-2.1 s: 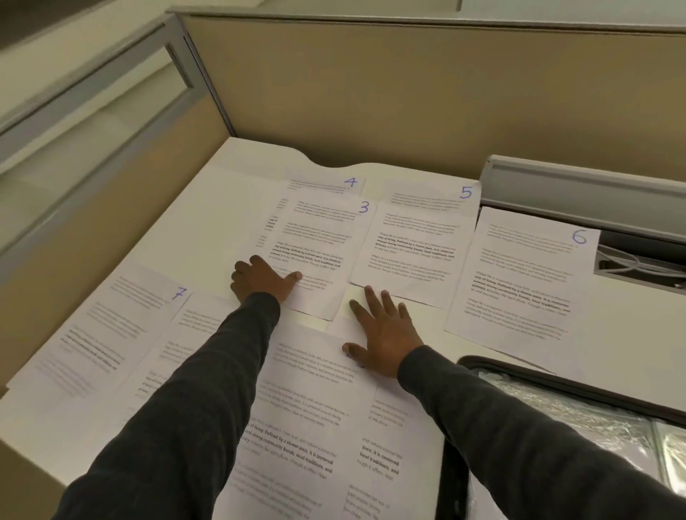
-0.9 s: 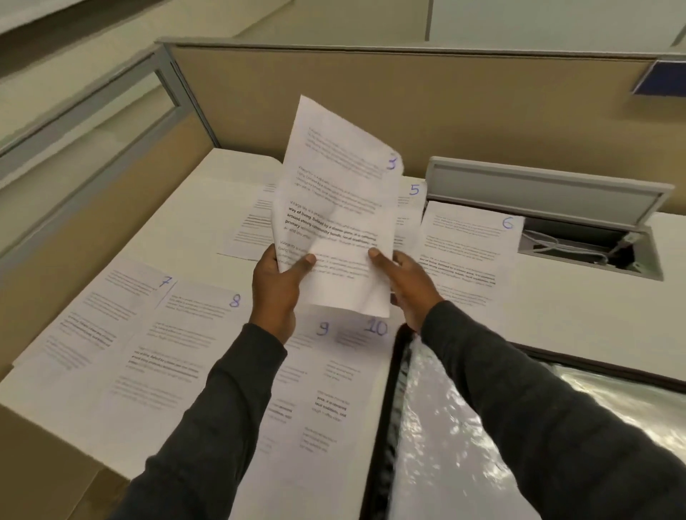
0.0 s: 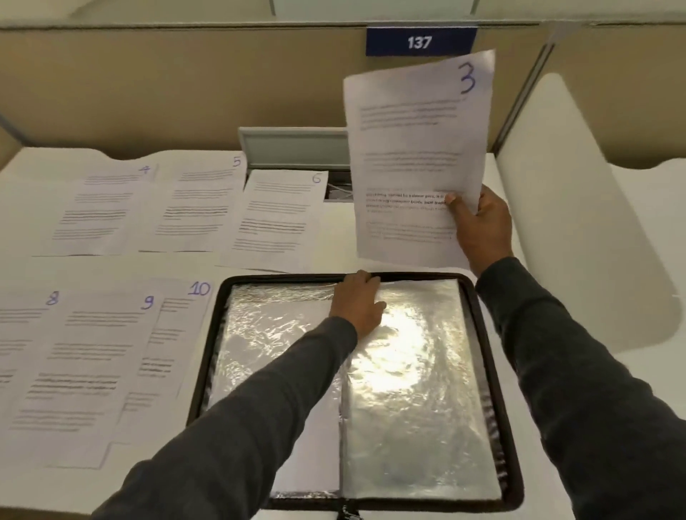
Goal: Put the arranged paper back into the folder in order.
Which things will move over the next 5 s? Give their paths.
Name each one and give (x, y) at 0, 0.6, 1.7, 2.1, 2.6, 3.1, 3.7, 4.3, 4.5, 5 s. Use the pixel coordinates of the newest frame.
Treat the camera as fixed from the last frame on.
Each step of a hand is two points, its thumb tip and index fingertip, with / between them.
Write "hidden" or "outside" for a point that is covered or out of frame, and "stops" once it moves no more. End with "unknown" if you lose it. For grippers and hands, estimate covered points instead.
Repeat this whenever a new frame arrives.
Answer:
printed sheet numbered 3: (416, 166) (495, 139) (459, 159) (465, 148) (470, 147) (473, 146) (452, 175) (421, 224) (413, 229) (405, 251)
clear plastic folder sleeve: (416, 386) (402, 384) (401, 385) (402, 385) (403, 385) (403, 384) (403, 388) stops
left hand: (382, 300)/(377, 284) (397, 283)/(399, 284) (412, 290)/(413, 288) (413, 290)/(406, 288) (420, 290)/(418, 285) (429, 289)/(422, 289) (425, 286)/(418, 285) (367, 290)/(368, 290) (365, 286)/(366, 285) (372, 282)/(374, 281)
right hand: (450, 191)/(448, 188) (497, 190)/(504, 176) (455, 208)/(462, 194) (458, 199)/(466, 185) (461, 199)/(470, 184) (463, 198)/(473, 183) (453, 216)/(459, 204) (441, 245)/(438, 234) (435, 249)/(432, 238) (430, 263)/(426, 254)

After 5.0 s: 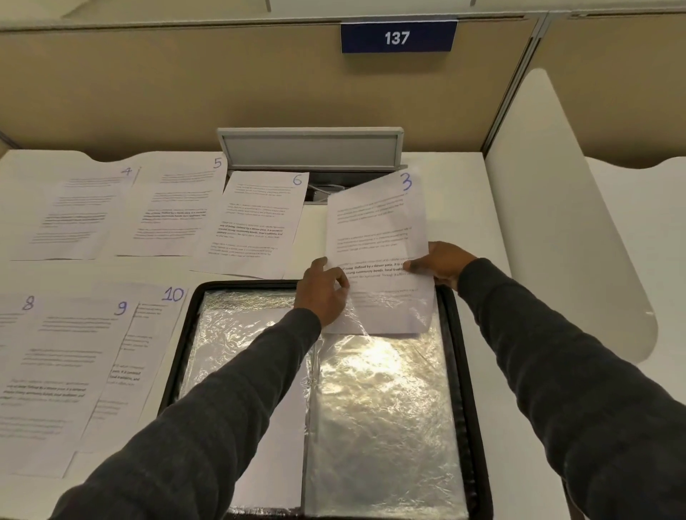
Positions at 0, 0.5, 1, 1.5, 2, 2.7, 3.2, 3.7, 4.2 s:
printed sheet numbered 3: (378, 257) (378, 267) (380, 279) (376, 338) (383, 375) (385, 394) (273, 420) (248, 412) (259, 386)
clear plastic folder sleeve: (384, 399) (384, 402) (381, 400) (381, 400) (385, 400) (385, 392) (272, 414) (246, 400) (258, 374)
left hand: (344, 289)/(346, 289) (392, 290)/(386, 286) (387, 223)/(384, 196) (386, 253)/(383, 259) (400, 295)/(390, 287) (383, 274)/(376, 264) (246, 292)/(228, 272) (202, 313)/(202, 289) (170, 279)/(167, 272)
right hand: (402, 271)/(401, 260) (398, 274)/(401, 270) (399, 301)/(401, 291) (420, 298)/(415, 295) (420, 290)/(414, 288) (411, 343)/(405, 345) (239, 335)/(239, 327) (207, 384)/(225, 333) (180, 345)/(203, 303)

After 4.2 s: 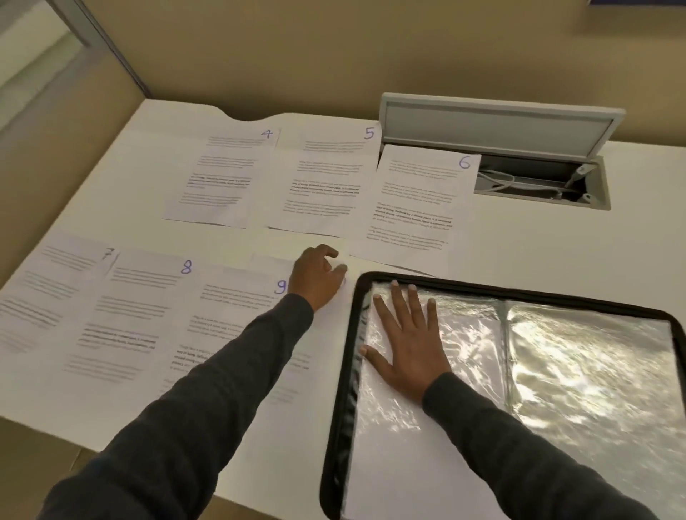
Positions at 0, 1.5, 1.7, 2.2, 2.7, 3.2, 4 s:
printed sheet numbered 4: (223, 176) (241, 177) (270, 163) (332, 161) (489, 206) (664, 192) outside
clear plastic folder sleeve: (600, 407) (600, 407) (600, 407) (600, 407) (600, 407) (587, 439) (601, 446)
left hand: (343, 266)/(336, 256) (218, 208)/(212, 195) (250, 214)/(240, 194) (326, 242)/(306, 220) (501, 284)/(477, 255) (592, 332)/(578, 302) (609, 327)/(608, 328)
right hand: (363, 343)/(379, 298) (282, 248)/(304, 216) (315, 209)/(340, 202) (430, 210)/(397, 233) (576, 234)/(555, 229) outside outside

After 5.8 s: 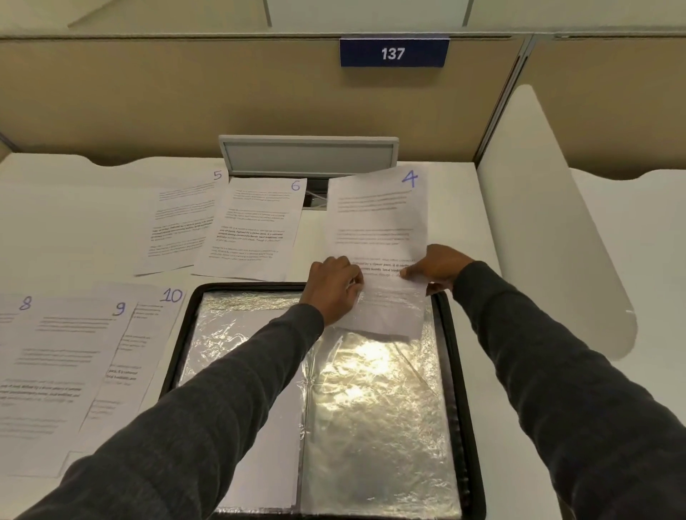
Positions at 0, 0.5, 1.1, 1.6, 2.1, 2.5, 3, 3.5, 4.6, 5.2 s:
printed sheet numbered 4: (377, 254) (372, 269) (368, 286) (370, 299) (377, 348) (378, 373) (378, 387) (380, 400) (240, 409) (242, 401)
clear plastic folder sleeve: (378, 399) (375, 398) (377, 394) (377, 386) (379, 385) (381, 394) (380, 392) (380, 394) (238, 398) (241, 391)
left hand: (358, 283)/(358, 284) (386, 294)/(381, 287) (383, 243)/(375, 220) (380, 225)/(377, 230) (381, 264)/(382, 269) (394, 289)/(387, 288) (387, 286)/(387, 291) (382, 278)/(368, 278) (191, 301)/(181, 310) (172, 250)/(133, 251)
right hand: (402, 279)/(402, 271) (391, 289)/(391, 283) (398, 283)/(397, 284) (418, 310)/(409, 295) (421, 296)/(412, 288) (417, 290)/(409, 285) (422, 308)/(417, 312) (411, 334)/(403, 337) (207, 396)/(224, 337) (192, 336)/(215, 292)

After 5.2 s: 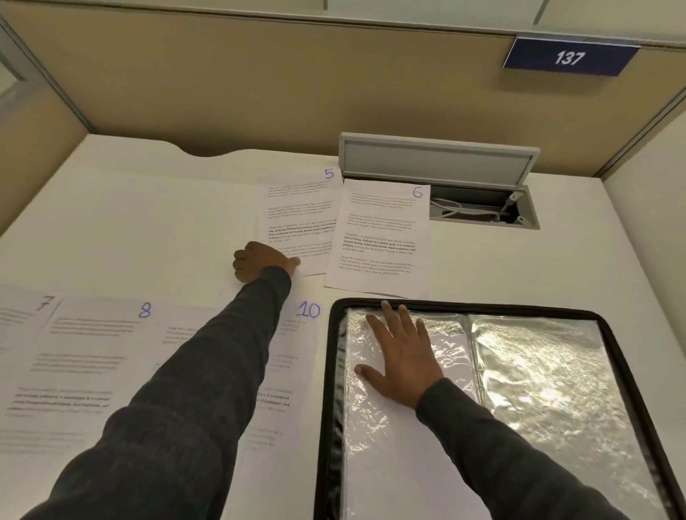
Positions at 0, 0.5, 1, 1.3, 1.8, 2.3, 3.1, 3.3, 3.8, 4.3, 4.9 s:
printed sheet numbered 5: (300, 222) (278, 220) (319, 174) (477, 204) (586, 261) (655, 187) (624, 178) (607, 185) (571, 234) (550, 251) (533, 272)
clear plastic folder sleeve: (563, 413) (563, 413) (563, 413) (563, 413) (563, 413) (577, 439) (599, 443) (599, 443) (595, 444) (582, 441) (588, 440)
left hand: (300, 258)/(256, 256) (242, 259)/(227, 247) (286, 237)/(282, 234) (435, 270)/(431, 257) (552, 311)/(530, 305) (532, 323)/(530, 324) (563, 336)/(560, 334) (572, 338)/(568, 338) (566, 332)/(550, 325) (508, 325)/(511, 326) (536, 321)/(532, 319)
right hand: (356, 361)/(370, 311) (361, 369)/(372, 317) (405, 298)/(415, 278) (538, 252)/(510, 257) (632, 283)/(625, 268) outside (648, 227)/(655, 214) (639, 232)/(644, 221) (616, 261)/(613, 250) (600, 272)/(589, 259) (574, 291)/(566, 279)

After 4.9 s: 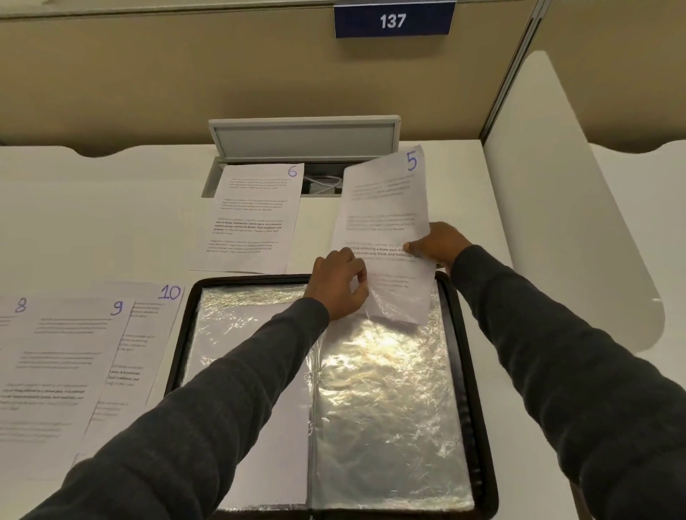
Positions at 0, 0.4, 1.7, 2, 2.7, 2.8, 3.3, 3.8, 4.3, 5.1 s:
printed sheet numbered 5: (384, 238) (380, 236) (377, 269) (380, 280) (386, 365) (387, 370) (388, 383) (377, 389) (236, 412) (243, 407)
clear plastic folder sleeve: (389, 388) (389, 389) (389, 393) (388, 391) (389, 390) (390, 392) (388, 383) (377, 383) (235, 401) (244, 397)
left hand: (363, 283)/(360, 281) (389, 274)/(386, 274) (416, 273)/(406, 273) (400, 235)/(390, 210) (384, 273)/(379, 276) (386, 279)/(381, 283) (391, 285)/(382, 291) (386, 276)/(353, 288) (203, 309)/(192, 320) (231, 249)/(193, 246)
right hand: (400, 252)/(404, 242) (400, 248)/(405, 243) (404, 275)/(399, 271) (402, 269)/(403, 277) (426, 292)/(417, 294) (427, 289)/(416, 292) (425, 307)/(421, 312) (398, 326)/(389, 327) (216, 374)/(227, 340) (218, 408)/(230, 336)

